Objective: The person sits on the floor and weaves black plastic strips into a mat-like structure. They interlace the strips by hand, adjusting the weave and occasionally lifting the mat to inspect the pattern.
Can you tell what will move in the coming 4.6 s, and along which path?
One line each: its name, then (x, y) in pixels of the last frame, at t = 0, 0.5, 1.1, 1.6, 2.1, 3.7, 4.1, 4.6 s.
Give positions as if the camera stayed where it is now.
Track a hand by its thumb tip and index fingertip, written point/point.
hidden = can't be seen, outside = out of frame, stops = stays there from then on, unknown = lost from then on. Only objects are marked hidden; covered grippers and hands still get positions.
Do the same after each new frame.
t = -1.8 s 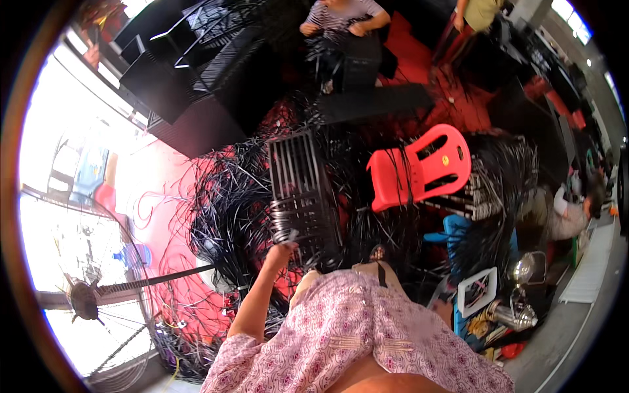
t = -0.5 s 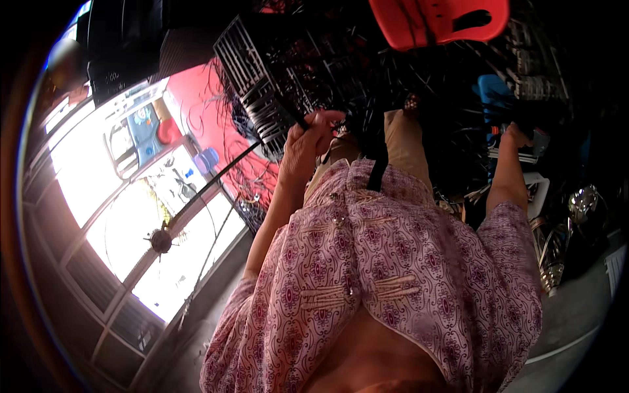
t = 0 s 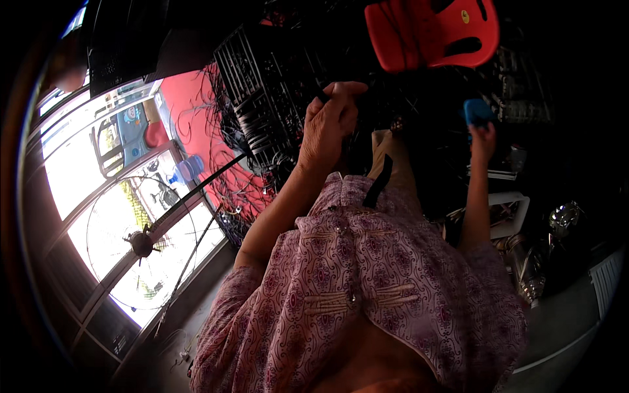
black woven frame: (258, 98) (258, 98) (258, 98) (258, 98) (258, 98) (334, 75) (335, 70) (337, 69)
black plastic strips: (324, 95) (353, 20) hidden (573, 169) hidden (370, 106) (366, 106) (367, 112)
left hand: (337, 84)/(365, 90) (363, 102)/(319, 29) (318, 134)/(317, 126) (319, 153)/(321, 153) (276, 174)/(276, 177) (369, 114)/(362, 93) (357, 97)/(359, 86) (359, 91)/(360, 78)
right hand: (469, 130)/(482, 122) (389, 8)/(374, 6) unknown

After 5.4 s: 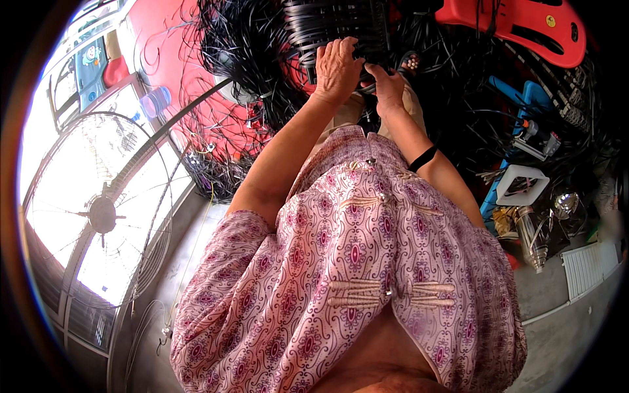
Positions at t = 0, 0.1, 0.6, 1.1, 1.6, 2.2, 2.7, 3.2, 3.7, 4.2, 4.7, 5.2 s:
black woven frame: (336, 28) (336, 28) (337, 22) (337, 18) (337, 18) (335, 19) (333, 20) (331, 17) (328, 16) (325, 15) (324, 13) (318, 12)
left hand: (363, 60)/(358, 40) (362, 60)/(358, 39) (364, 60)/(362, 43) (365, 61)/(365, 45) (365, 61)/(366, 44) (364, 59)/(366, 45) (366, 57)/(367, 48) (367, 59)/(368, 41) (361, 30)/(350, 6) (361, 23)/outside (367, 23)/(350, 1) (367, 28)/(353, 9)

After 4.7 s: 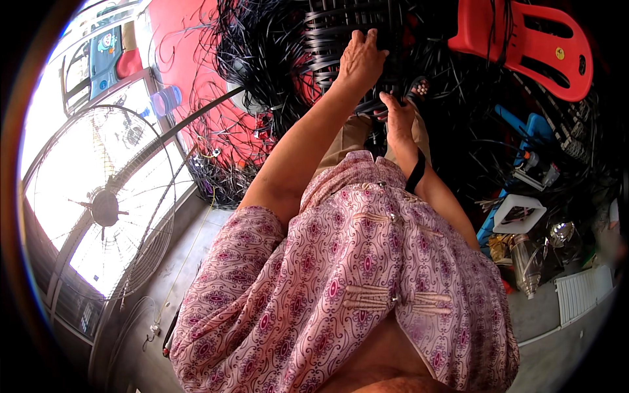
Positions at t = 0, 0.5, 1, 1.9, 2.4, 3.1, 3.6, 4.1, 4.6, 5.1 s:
black woven frame: (354, 43) (348, 41) (325, 45) (313, 52) (316, 54) (316, 57) (319, 57) (318, 56) (322, 52) (325, 51)
black plastic strips: (374, 106) (375, 108) (363, 115) (357, 118) stops
left hand: (386, 54)/(373, 32) (386, 59)/(375, 40) (369, 62)/(359, 42) (361, 67)/(351, 45) (361, 67)/(352, 46) (358, 66)/(352, 45) (361, 67)/(355, 45) (362, 67)/(355, 43) (361, 68)/(354, 43) (356, 58)/(366, 30)
right hand: (383, 93)/(386, 93) (382, 94)/(385, 94) (371, 100)/(375, 100) (363, 105)/(366, 105) stops

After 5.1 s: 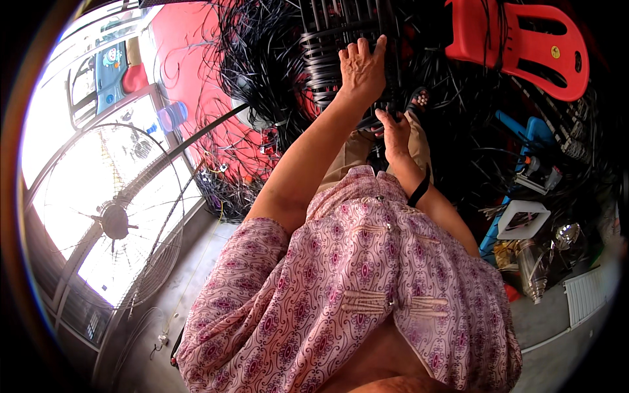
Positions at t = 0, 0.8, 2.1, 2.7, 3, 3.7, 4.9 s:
black woven frame: (351, 55) (359, 68) (349, 43) stops
black plastic strips: (371, 122) (369, 123) (375, 128) (382, 108) (382, 106) (380, 124) (374, 117)
left hand: (374, 64)/(384, 38) (368, 79)/(382, 61) (371, 122)/(371, 115) (383, 116)/(376, 122) (380, 119)/(382, 100) (372, 140)/(362, 130) (335, 143)/(326, 132)
right hand: (380, 111)/(383, 111) (382, 111)/(384, 111) (377, 117)/(366, 116) (391, 80)/(373, 100) (401, 77)/(376, 110) (418, 97)/(391, 111) (420, 76)/(418, 73)

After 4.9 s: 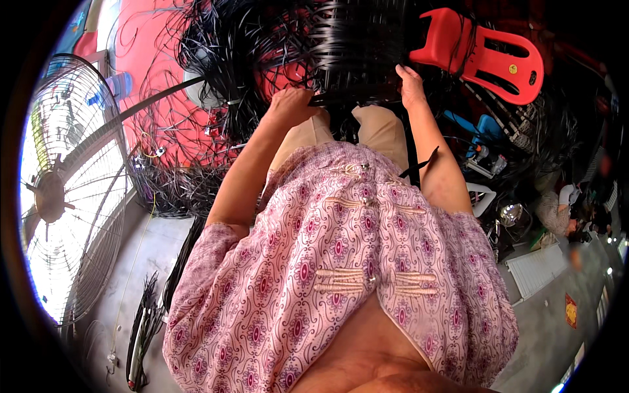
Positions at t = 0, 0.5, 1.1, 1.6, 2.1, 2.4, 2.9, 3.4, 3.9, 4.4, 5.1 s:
black woven frame: (360, 47) (360, 47) (367, 45) (366, 47) (364, 49) (363, 51) (366, 50) (376, 43) (371, 53) stops
black plastic strips: (354, 94) (319, 60) (372, 50) (368, 45) (371, 50) (375, 47) (398, 41) (410, 71) (235, 158) (269, 134) (374, 76)
left hand: (318, 111)/(309, 101) (253, 43)/(244, 42) (368, 49)/(366, 43) (364, 51)/(361, 46) (367, 49)/(364, 44) (371, 45)/(367, 40) (399, 40)/(390, 43) (491, 98)/(478, 104) (247, 189)/(240, 195) (268, 144)/(264, 142) (369, 75)/(368, 70)
right hand: (397, 66)/(395, 64) (388, 63)/(383, 62) (389, 67)/(384, 65) (389, 67)/(384, 66) (393, 64)/(385, 64) (402, 57)/(390, 64) (403, 61)/(399, 65) (401, 67)/(408, 70) (413, 65)/(400, 70) (410, 61)/(397, 62) (390, 80)/(389, 68)

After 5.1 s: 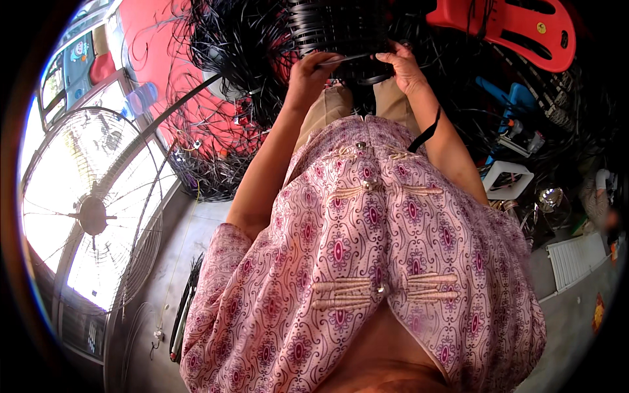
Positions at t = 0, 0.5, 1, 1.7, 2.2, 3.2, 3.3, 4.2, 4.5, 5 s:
black plastic strips: (352, 58) (364, 47) (358, 38) (364, 37) (361, 34) (360, 23) (360, 25) (359, 44) (359, 46) (357, 55)
left hand: (338, 61)/(337, 56) (346, 46)/(350, 40) (352, 42)/(349, 34) (359, 37)/(351, 34) (355, 37)/(349, 34) (351, 40)/(342, 32) (352, 40)/(343, 33) (357, 44)/(347, 41) (357, 44)/(349, 40) (353, 54)/(347, 52)
right hand: (377, 56)/(376, 41) (377, 59)/(374, 42) (379, 60)/(373, 42) (379, 60)/(373, 43) (378, 61)/(372, 44) (377, 60)/(371, 48) (377, 60)/(371, 48) (384, 53)/(373, 46) (398, 45)/(377, 46) (387, 40)/(373, 44)

